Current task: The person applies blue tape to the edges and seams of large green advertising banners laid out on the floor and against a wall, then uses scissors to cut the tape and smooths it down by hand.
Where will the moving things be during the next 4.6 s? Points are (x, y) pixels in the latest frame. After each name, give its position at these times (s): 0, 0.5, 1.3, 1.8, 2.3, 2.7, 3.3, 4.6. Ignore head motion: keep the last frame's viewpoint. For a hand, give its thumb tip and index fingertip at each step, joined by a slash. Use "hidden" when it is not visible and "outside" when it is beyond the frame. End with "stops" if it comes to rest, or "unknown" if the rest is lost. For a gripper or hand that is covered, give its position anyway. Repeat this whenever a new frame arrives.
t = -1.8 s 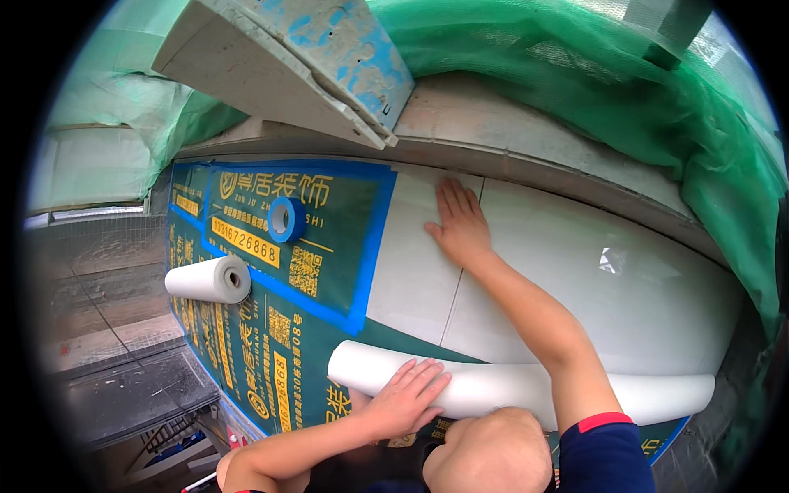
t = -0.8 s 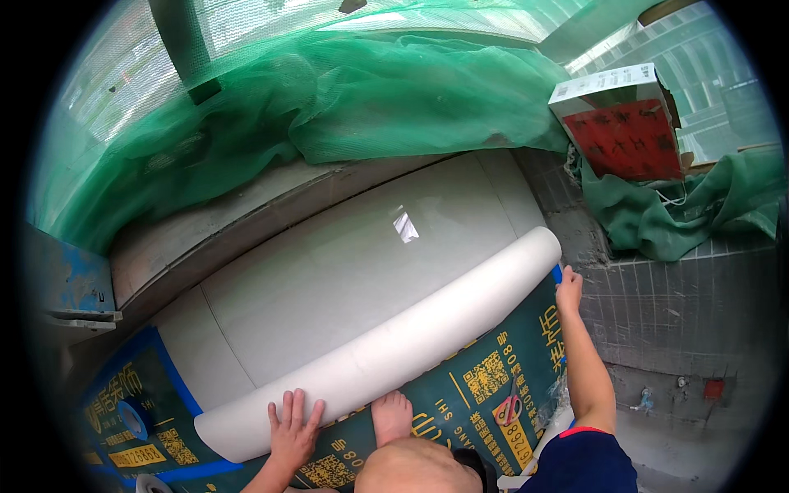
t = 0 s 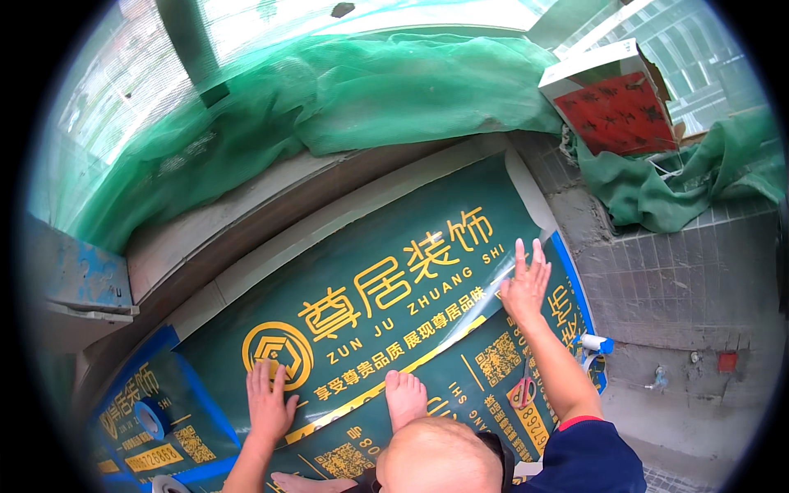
green banner sheet with gold logo and white backing: (376, 293) (365, 304) (339, 314) (333, 320) stops
roll of blue tape: (150, 419) (150, 419) (150, 419) (150, 419) (150, 416) (153, 414) (235, 401) (264, 391)
left hand: (289, 399)/(276, 369) (212, 408)/(193, 386) (278, 446)/(255, 430) (270, 442)/(257, 433) (167, 417)/(149, 413) (171, 419)/(160, 413) (245, 431)/(246, 396) (240, 392)/(241, 392)
right hand: (511, 279)/(522, 244) (517, 278)/(513, 260) (504, 282)/(500, 245) (477, 287)/(470, 268) (399, 407)/(392, 394) (439, 383)/(437, 371) (273, 437)/(250, 387) (282, 419)/(290, 380)

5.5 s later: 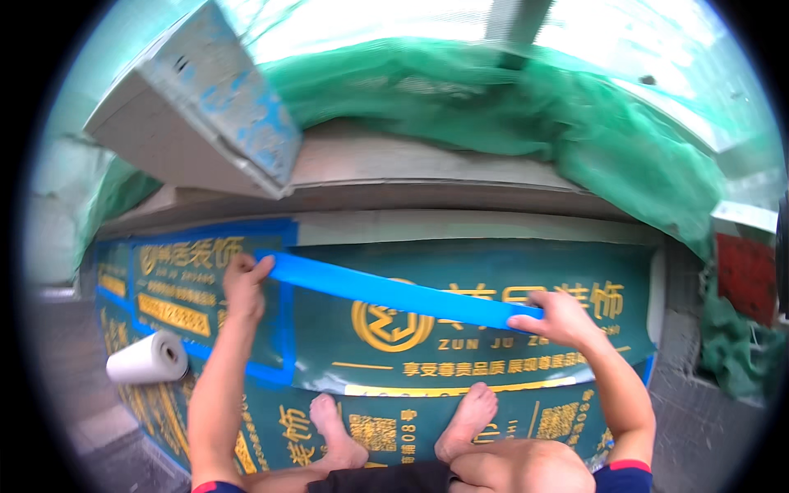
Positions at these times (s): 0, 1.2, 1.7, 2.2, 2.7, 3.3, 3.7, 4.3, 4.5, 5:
roll of blue tape: (538, 320) (534, 230) (532, 232) (529, 232) (531, 230) (511, 240) (640, 243) (640, 242) (640, 244) (622, 239)
left hand: (269, 257)/(253, 262) (302, 227)/(294, 227) (306, 227)/(298, 224) (315, 234)/(296, 223) (466, 252)/(414, 224) (491, 263)/(447, 223) unknown
right hand: (513, 322)/(532, 310) (496, 227)/(517, 227) (495, 230)/(511, 225) (492, 231)/(506, 223) (493, 229)/(506, 224) (506, 252)/(520, 240) (623, 247)/(634, 213) (607, 235)/(621, 207) (606, 234)/(618, 213) (616, 244)/(624, 221)

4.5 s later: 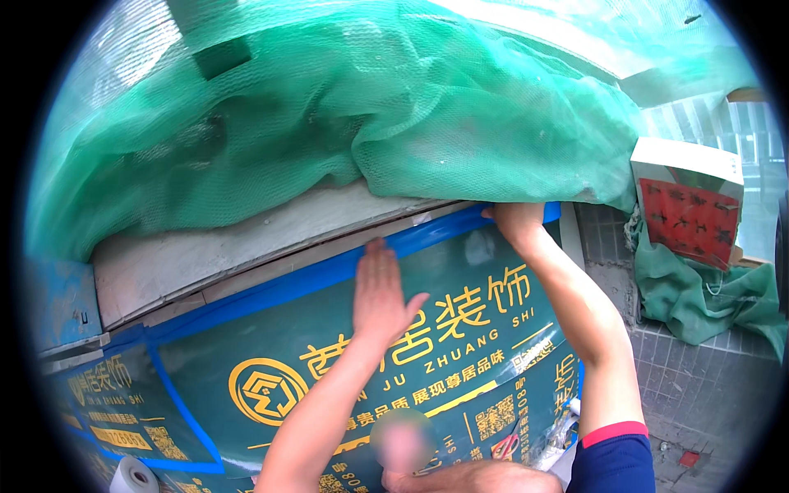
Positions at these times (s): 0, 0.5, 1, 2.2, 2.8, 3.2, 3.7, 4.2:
roll of blue tape: (535, 212) (503, 216) hidden hidden (592, 221) (587, 221) (598, 243) (510, 446)
right hand: (487, 207)/(497, 177) (500, 223)/(507, 187) (554, 174)/(565, 153) (506, 276)/(509, 270) (546, 215)/(547, 208) (401, 408)/(403, 399) (610, 232)/(608, 231) (534, 438)/(527, 440)

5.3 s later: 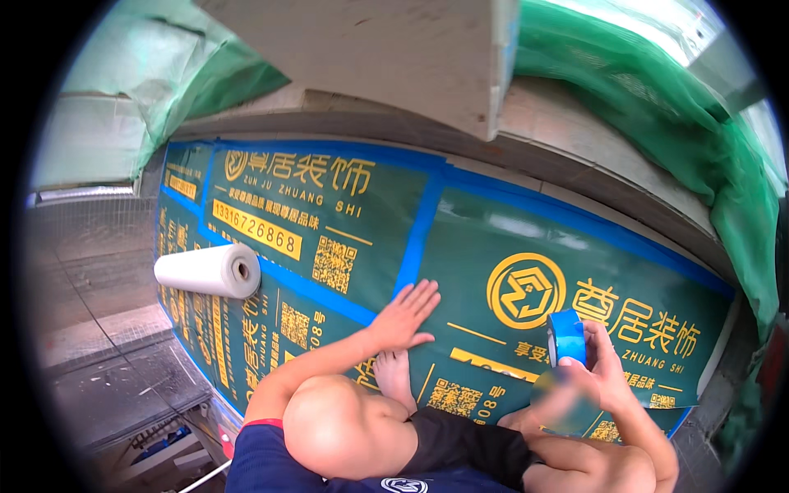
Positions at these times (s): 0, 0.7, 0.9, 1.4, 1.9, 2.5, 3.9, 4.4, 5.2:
roll of blue tape: (567, 340) (426, 305) (414, 314) (374, 322) (364, 326) (368, 335) (377, 369) (378, 360) (371, 353)
left hand: (432, 337)/(437, 294) (399, 351)/(403, 341) (382, 319)/(382, 308) (376, 319)/(378, 300) (376, 317)/(376, 303) (383, 338)/(370, 298) (383, 359)/(385, 330) (378, 353)/(383, 331) (372, 326)/(376, 317)
right hand: (561, 363)/(574, 327) (421, 316)/(433, 276) (412, 330)/(417, 285) (410, 341)/(381, 307) (375, 334)/(374, 299) (435, 231)/(450, 230) (452, 181)/(466, 160) (429, 310)/(418, 256) (417, 340)/(398, 312)

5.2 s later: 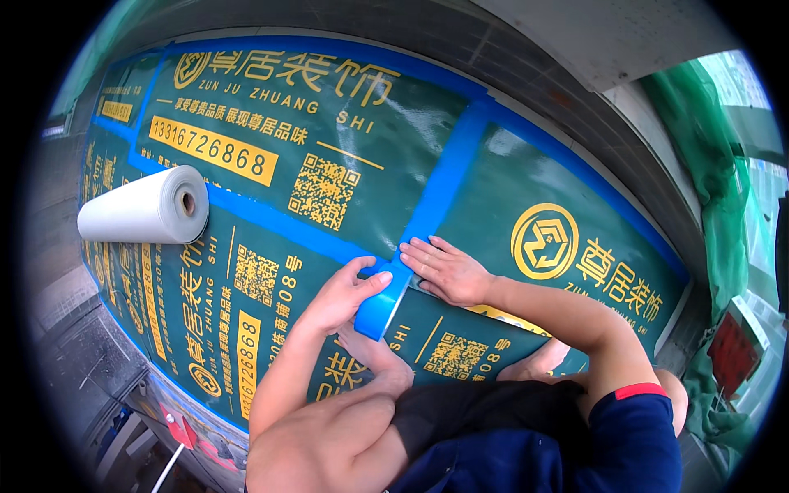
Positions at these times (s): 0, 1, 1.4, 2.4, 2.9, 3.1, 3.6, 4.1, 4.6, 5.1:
roll of blue tape: (377, 308) (386, 332) (377, 330) (419, 317) (491, 258) (481, 273) (457, 306) (478, 312) (506, 307) (560, 320)
left hand: (388, 274)/(374, 262) (391, 297)/(394, 300) (381, 291)/(385, 296) (418, 287)/(417, 270) (498, 306)/(498, 261) (475, 324)/(487, 272) (369, 258)/(341, 220) (456, 299)/(444, 296) (483, 283)/(479, 258) (391, 236)/(383, 243)
right hand: (423, 290)/(405, 256) (411, 327)/(396, 276) (389, 281)/(396, 273) (390, 310)/(369, 302) (512, 277)/(507, 223) (499, 279)/(495, 252) (456, 298)/(460, 286) (465, 297)/(471, 288) (492, 298)/(504, 280) (542, 336)/(548, 279)

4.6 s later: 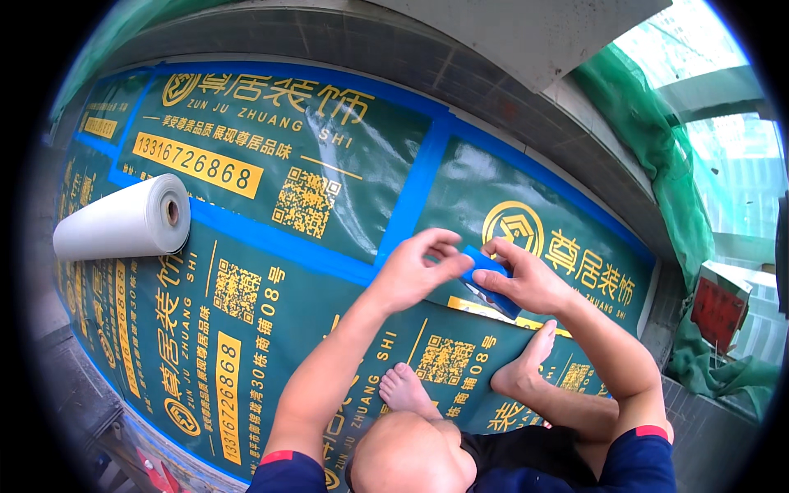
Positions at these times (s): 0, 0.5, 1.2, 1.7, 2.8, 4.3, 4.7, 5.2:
roll of blue tape: (491, 283) (543, 287) (594, 352) (615, 387) (601, 347) (605, 345) (603, 349) (609, 354)
left hand: (467, 260)/(458, 244) (374, 236)/(367, 244) (373, 278)/(360, 278) (347, 282)/(339, 285) (339, 268)/(331, 273) (349, 264)/(328, 263) (340, 284)/(323, 245) (519, 352)/(499, 307)
right hand: (477, 275)/(484, 262) (531, 299)/(523, 257) (574, 354)/(587, 345) (602, 391)/(600, 373) (584, 346)/(596, 337) (585, 339)/(592, 331) (586, 340)/(594, 335) (587, 342)/(595, 341)

